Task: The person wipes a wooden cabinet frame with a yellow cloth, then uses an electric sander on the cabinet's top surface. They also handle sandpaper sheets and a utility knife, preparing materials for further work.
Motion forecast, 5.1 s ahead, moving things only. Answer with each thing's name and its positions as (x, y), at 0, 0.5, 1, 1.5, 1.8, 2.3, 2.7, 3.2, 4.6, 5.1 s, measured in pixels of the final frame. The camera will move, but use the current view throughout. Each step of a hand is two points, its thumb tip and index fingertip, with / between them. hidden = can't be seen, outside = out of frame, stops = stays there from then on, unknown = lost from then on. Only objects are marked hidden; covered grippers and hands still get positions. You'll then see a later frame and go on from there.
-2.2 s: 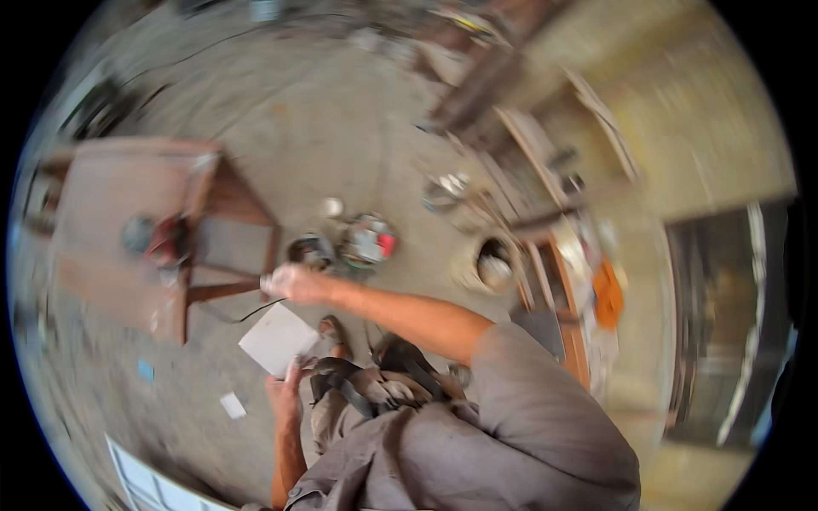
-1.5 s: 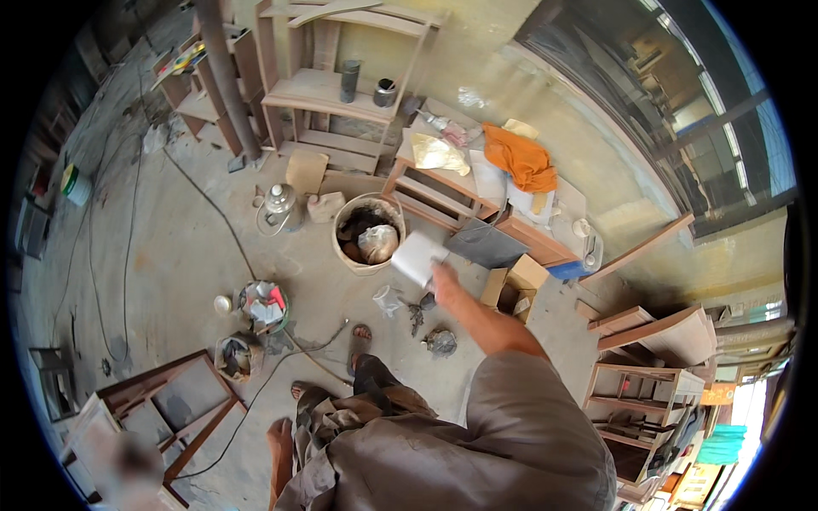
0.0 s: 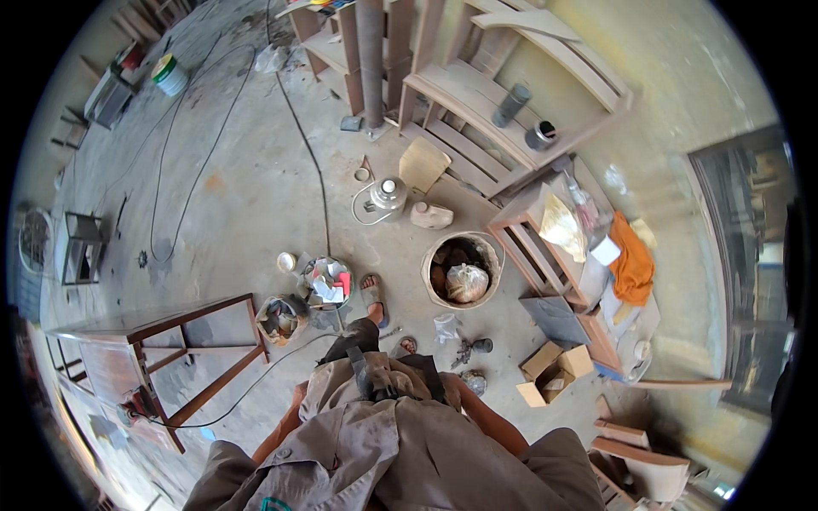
left hand: (309, 381)/(311, 385) (300, 351)/(306, 351) (308, 315)/(313, 318) (285, 307)/(290, 311) (226, 280)/(231, 283) (174, 162)/(181, 167) (197, 139)/(197, 143) (191, 44)/(191, 47) outside outside
right hand: (427, 376)/(427, 376) (430, 309)/(431, 312) (449, 279)/(448, 283) (358, 178)/(360, 181) (290, 156)/(311, 154) (267, 108)/(274, 113) (235, 47)/(234, 50) (268, 19)/(277, 28) outside outside

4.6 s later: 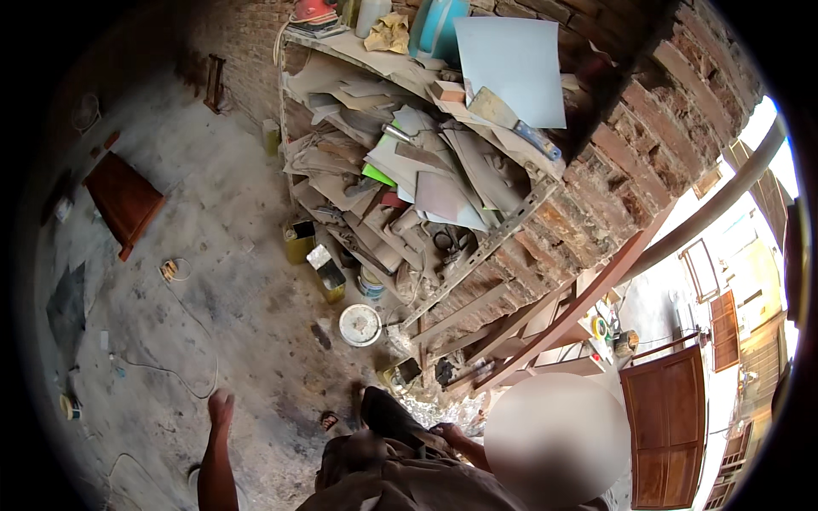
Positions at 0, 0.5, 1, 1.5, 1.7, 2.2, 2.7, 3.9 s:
left hand: (234, 395)/(233, 395) (321, 269)/(326, 266) (352, 182)/(357, 182) (367, 182)/(375, 185) (368, 180)/(375, 184) (373, 179)/(381, 181) (378, 176)/(385, 181) (380, 177)/(386, 182)
right hand: (430, 431)/(429, 430) (410, 365)/(411, 363) (390, 210)/(391, 196) (418, 176)/(419, 170) (400, 179)/(412, 176) (388, 173)/(408, 175) (384, 164)/(402, 172) (395, 156)/(404, 160)

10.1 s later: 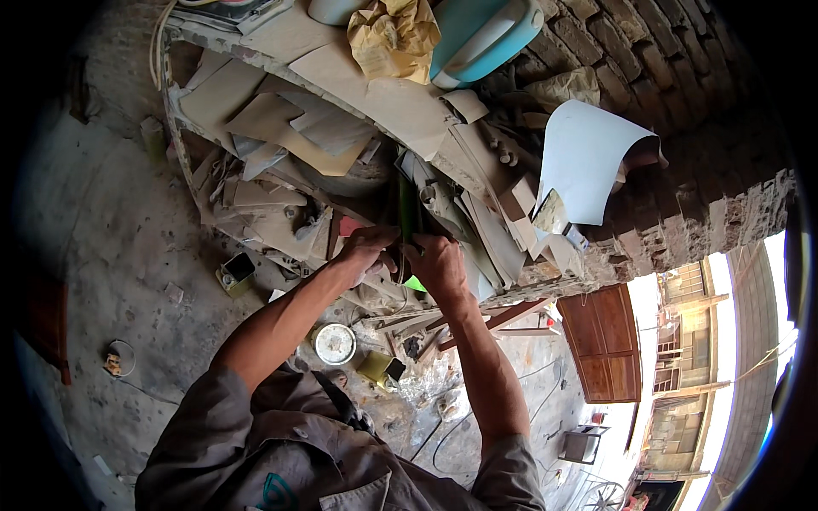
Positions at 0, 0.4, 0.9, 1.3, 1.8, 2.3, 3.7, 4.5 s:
left hand: (395, 233)/(401, 235) (396, 233)/(402, 237) (396, 238)/(407, 241) (376, 239)/(381, 233) (391, 249)/(397, 244) (390, 249)/(398, 245) (397, 236)/(393, 237) (402, 228)/(392, 225)
right hand: (407, 248)/(417, 238) (408, 244)/(414, 242) (403, 246)/(408, 242) (402, 250)/(400, 226) (393, 255)/(400, 248) (395, 258)/(399, 242) (409, 252)/(409, 237) (413, 270)/(412, 234)

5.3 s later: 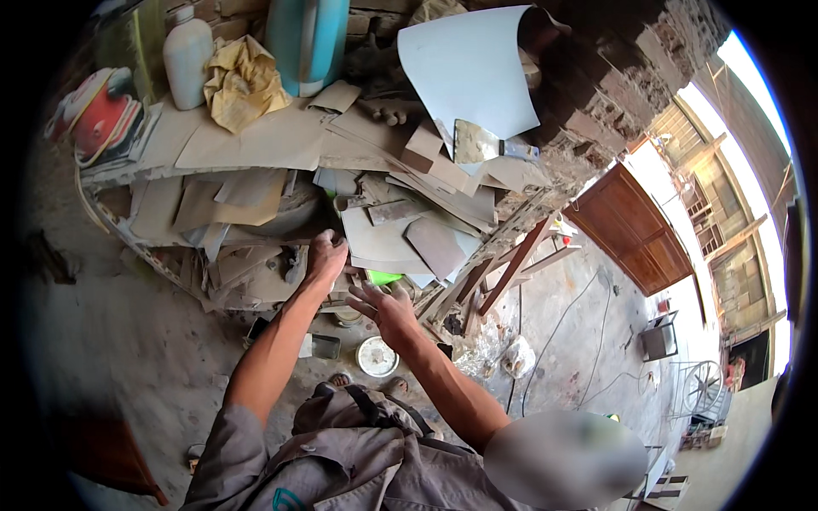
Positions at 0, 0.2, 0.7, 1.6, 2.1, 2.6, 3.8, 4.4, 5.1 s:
stack of green and grey sandpaper sheets: (387, 240) (387, 236) (389, 231) (390, 230) (395, 225) (385, 240) (506, 290) stops
yellow-backed grey sandpaper sheet: hidden hidden hidden (348, 261) (336, 230) (292, 296) (482, 422) (497, 442) (502, 424)
yellow-backed grey sandpaper sheet: hidden hidden hidden (349, 260) (338, 229) (302, 289) (534, 430) (531, 450) (437, 281)
left hand: (347, 240)/(341, 237) (340, 237)/(335, 243) (344, 233)/(335, 239) (346, 237)/(354, 235) (331, 237)/(332, 239) (254, 293)/(248, 303) (488, 446)/(479, 423) (497, 462)/(489, 429) (406, 246)/(417, 230)
right hand: (368, 282)/(367, 277) (360, 284)/(363, 272) (364, 271)/(370, 265) (378, 263)/(372, 257) (386, 258)/(381, 262) (365, 281)/(360, 274) (499, 434)/(468, 433) (509, 448)/(486, 444) (534, 448)/(522, 440)

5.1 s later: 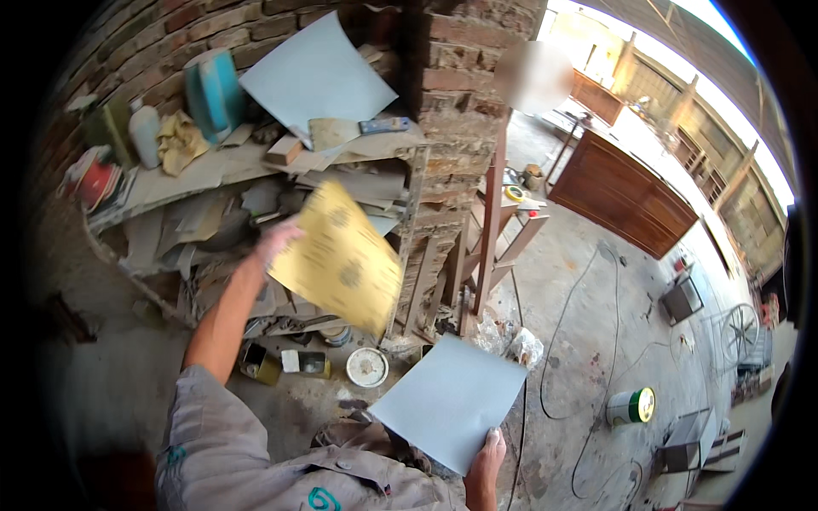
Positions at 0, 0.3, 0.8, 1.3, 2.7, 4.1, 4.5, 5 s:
yellow-backed grey sandpaper sheet: (450, 401) (461, 409) (448, 379) (483, 379) (617, 325) (607, 192) (598, 168) (582, 148)
yellow-backed grey sandpaper sheet: (339, 258) (296, 217) (282, 200) (329, 203) (484, 189) hidden hidden hidden
left hand: (304, 232)/(318, 220) (258, 188)/(267, 190) (247, 182)/(255, 183) (298, 213)/(298, 190) (604, 312)/(601, 315) (604, 189)/(602, 191) (595, 167)/(593, 170) (578, 149)/(577, 150)
right hand: (495, 427)/(481, 419) (488, 431)/(475, 423) (475, 409)/(464, 402) (512, 404)/(499, 399) (635, 346)/(632, 345) (615, 187)/(607, 190) (601, 160)/(597, 162) (583, 138)/(581, 140)

